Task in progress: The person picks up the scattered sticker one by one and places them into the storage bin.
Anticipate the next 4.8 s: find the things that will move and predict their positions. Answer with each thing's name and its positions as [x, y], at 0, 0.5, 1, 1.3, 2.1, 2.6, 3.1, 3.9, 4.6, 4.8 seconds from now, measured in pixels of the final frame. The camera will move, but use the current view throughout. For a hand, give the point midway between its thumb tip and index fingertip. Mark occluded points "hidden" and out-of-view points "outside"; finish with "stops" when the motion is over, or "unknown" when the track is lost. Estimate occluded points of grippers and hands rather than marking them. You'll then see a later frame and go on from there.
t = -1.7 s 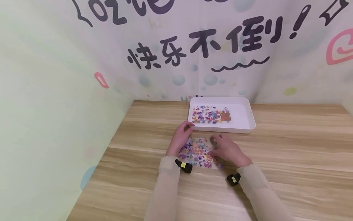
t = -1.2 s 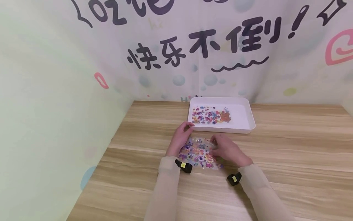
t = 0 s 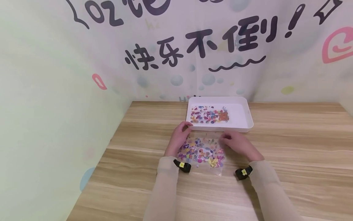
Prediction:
clear sticker sheet with small colorful letters: [203, 146] [208, 142] [212, 128] [213, 120] [210, 111] [207, 109] [206, 113] [206, 116] stops
right hand: [220, 140] [223, 134] [228, 125] [231, 122] [224, 109] [219, 104] [217, 109] [215, 110] [217, 120] [216, 127]

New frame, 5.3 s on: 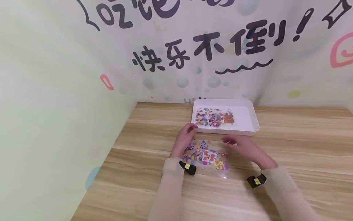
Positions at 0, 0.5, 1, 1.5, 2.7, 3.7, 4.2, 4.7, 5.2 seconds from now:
clear sticker sheet with yellow cartoon figure: [208, 157] [206, 157] [206, 158] [207, 158] [210, 151] [216, 122] [213, 111] [209, 109] [209, 110]
right hand: [222, 142] [219, 150] [220, 155] [219, 152] [229, 139] [236, 124] [230, 116] [222, 111] [222, 111]

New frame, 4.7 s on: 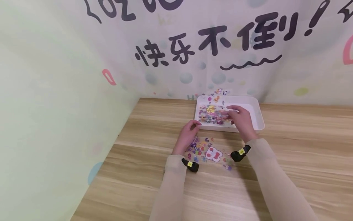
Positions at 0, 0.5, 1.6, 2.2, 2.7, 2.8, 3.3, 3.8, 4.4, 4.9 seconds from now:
clear sticker sheet with yellow cartoon figure: [213, 106] [213, 107] [214, 113] stops
right hand: [227, 109] [226, 109] [220, 115] [222, 116] [225, 112] [225, 111] [223, 110] [230, 118] [225, 145] [222, 157]

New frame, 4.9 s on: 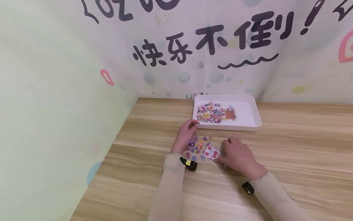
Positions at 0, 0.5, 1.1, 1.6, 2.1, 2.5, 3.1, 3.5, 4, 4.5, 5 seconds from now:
clear sticker sheet with white bunny: [208, 152] [209, 153] [212, 148] [214, 139] [220, 136] [224, 129] [228, 122] [225, 118] [221, 109] [217, 106] [216, 109]
right hand: [220, 155] [221, 157] [222, 149] [230, 140] [237, 133] [243, 127] [249, 126] [246, 120] [241, 109] [236, 103] [232, 106]

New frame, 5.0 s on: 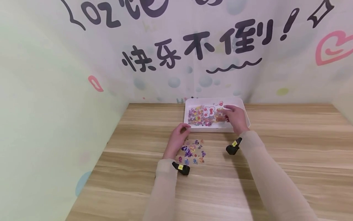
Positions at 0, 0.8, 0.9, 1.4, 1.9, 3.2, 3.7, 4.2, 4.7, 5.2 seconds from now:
right hand: [222, 108] [224, 110] [224, 110] [224, 111] [224, 111] [208, 127] [200, 139] [196, 142] [196, 147] [197, 143]

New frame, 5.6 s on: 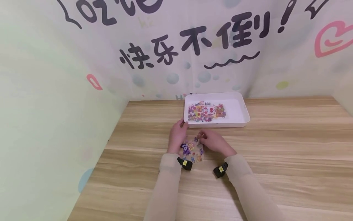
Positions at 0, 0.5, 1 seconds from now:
small clear sticker sheet with purple numbers: [191, 149] [195, 144] [200, 133]
right hand: [198, 139] [205, 132] [213, 122]

